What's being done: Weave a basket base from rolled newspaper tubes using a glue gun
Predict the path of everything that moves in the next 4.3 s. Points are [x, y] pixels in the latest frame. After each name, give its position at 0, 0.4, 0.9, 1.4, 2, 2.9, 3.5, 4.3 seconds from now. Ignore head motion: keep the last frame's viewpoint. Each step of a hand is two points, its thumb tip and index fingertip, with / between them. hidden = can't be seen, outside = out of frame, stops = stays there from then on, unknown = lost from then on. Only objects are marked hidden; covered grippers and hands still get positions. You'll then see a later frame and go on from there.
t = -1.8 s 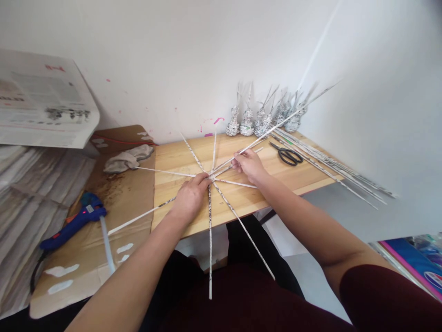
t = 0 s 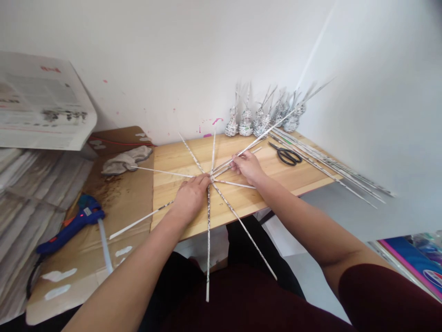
left hand: [203, 187]/[212, 183] [204, 186]/[212, 178] [201, 186]/[206, 164] [202, 186]/[208, 169] [198, 181]/[200, 164] [145, 162]/[138, 143] [166, 248]/[175, 231] [196, 174]/[203, 172]

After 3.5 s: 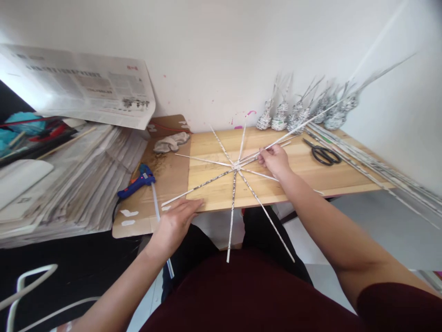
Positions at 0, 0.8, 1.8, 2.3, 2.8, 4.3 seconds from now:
long newspaper weaving tube: [304, 125] [306, 122] [305, 121] [304, 121] [304, 121] [299, 142]
left hand: [198, 213]/[205, 202] [226, 159]/[232, 159] [230, 168]/[238, 169] [232, 167]/[238, 155] [231, 169]/[244, 158] [229, 162]/[232, 149]
right hand: [258, 148]/[262, 151] [259, 149]/[262, 151] [259, 149]/[262, 152] [259, 149]/[261, 151] [258, 149]/[261, 152] [240, 163]/[241, 163]

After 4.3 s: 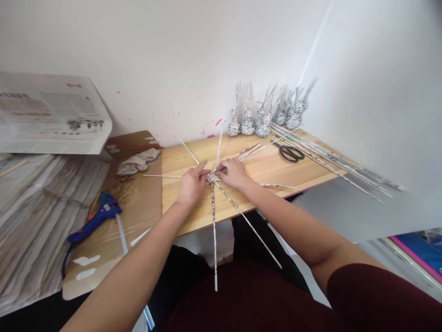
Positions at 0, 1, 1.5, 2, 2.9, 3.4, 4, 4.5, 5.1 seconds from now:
long newspaper weaving tube: [266, 146] [267, 144] [266, 145] [268, 142] [256, 148] stops
short flattened paper tube piece: hidden [196, 167] [196, 165] [197, 163] [203, 156] [205, 159] stops
left hand: [204, 174]/[206, 160] [194, 168]/[196, 156] [209, 178]/[216, 173] [199, 171]/[196, 157] [201, 157]/[197, 149] [205, 160]/[199, 148] [204, 159]/[199, 148] [208, 162]/[200, 149] [209, 161]/[201, 148]
right hand: [216, 173]/[218, 173] [219, 172]/[217, 173] [218, 173]/[218, 172] [218, 172]/[217, 173] [204, 149]/[205, 151] [205, 154]/[205, 154] [206, 154]/[205, 153] [210, 155]/[208, 158] [211, 156]/[212, 158]

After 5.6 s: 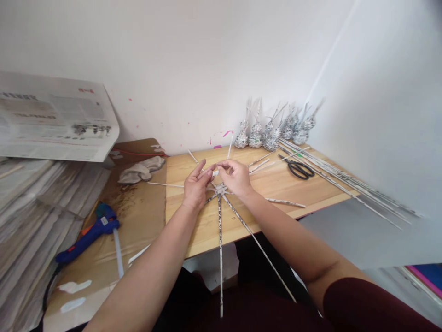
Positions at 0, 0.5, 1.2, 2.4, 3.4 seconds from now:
short flattened paper tube piece: [215, 172] [215, 174] [215, 174] [213, 174] [247, 240]
left hand: [214, 171]/[205, 160] [215, 172]/[207, 160] [216, 173]/[209, 161] [211, 170]/[206, 161] [203, 166]/[202, 163]
right hand: [219, 167]/[216, 167] [217, 167]/[218, 169] [219, 167]/[218, 168] [214, 168]/[216, 168] [326, 225]/[323, 225]

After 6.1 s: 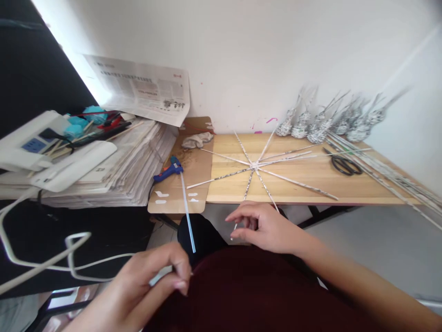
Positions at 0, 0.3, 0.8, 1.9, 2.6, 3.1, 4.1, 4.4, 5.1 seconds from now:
long newspaper weaving tube: [314, 156] [314, 156] [314, 156] [314, 156] [315, 155] [315, 151] [318, 158] [318, 160] [340, 164]
short flattened paper tube piece: hidden [239, 269] [350, 186] [386, 159] [376, 163] stops
left hand: [183, 275]/[185, 279] [239, 214]/[235, 220] [256, 168]/[253, 162] [230, 172]/[223, 178] [254, 165]/[261, 160] [254, 165]/[263, 160] [254, 166]/[263, 163] stops
right hand: [232, 237]/[227, 222] [234, 265]/[223, 227] [348, 161]/[343, 172] [378, 162]/[374, 154] [277, 165]/[274, 164] [270, 164]/[267, 165] [271, 165]/[269, 165] [273, 165]/[274, 165] [267, 167]/[263, 166]

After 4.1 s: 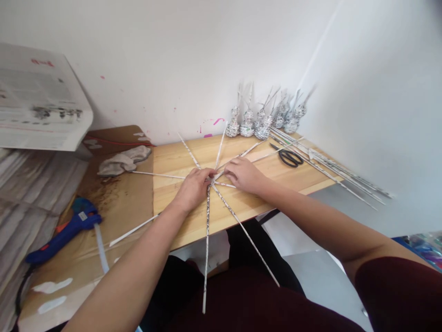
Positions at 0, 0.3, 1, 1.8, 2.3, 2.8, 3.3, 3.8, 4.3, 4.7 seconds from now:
star-shaped base of newspaper tubes: [211, 180] [211, 180] [211, 180] [212, 182] [213, 181] [209, 187] [213, 187] stops
long newspaper weaving tube: [268, 156] [269, 157] [286, 160] [312, 197] [322, 216] [311, 196] [314, 184] [317, 189] [315, 191] [331, 225]
left hand: [208, 181]/[218, 175] [208, 181]/[216, 176] [209, 181]/[215, 175] [210, 180]/[216, 178] [208, 182]/[218, 181] [201, 193]/[211, 185] [208, 195]/[218, 190] [211, 196]/[217, 189] [212, 193]/[216, 193] [210, 191]/[217, 189]
right hand: [227, 174]/[225, 175] [229, 174]/[230, 173] [223, 178]/[219, 178] [220, 182]/[216, 185] [218, 184]/[218, 186] [217, 186]/[213, 186] [222, 184]/[219, 184] [223, 184]/[218, 184] [224, 191]/[221, 192] [225, 191]/[223, 193]

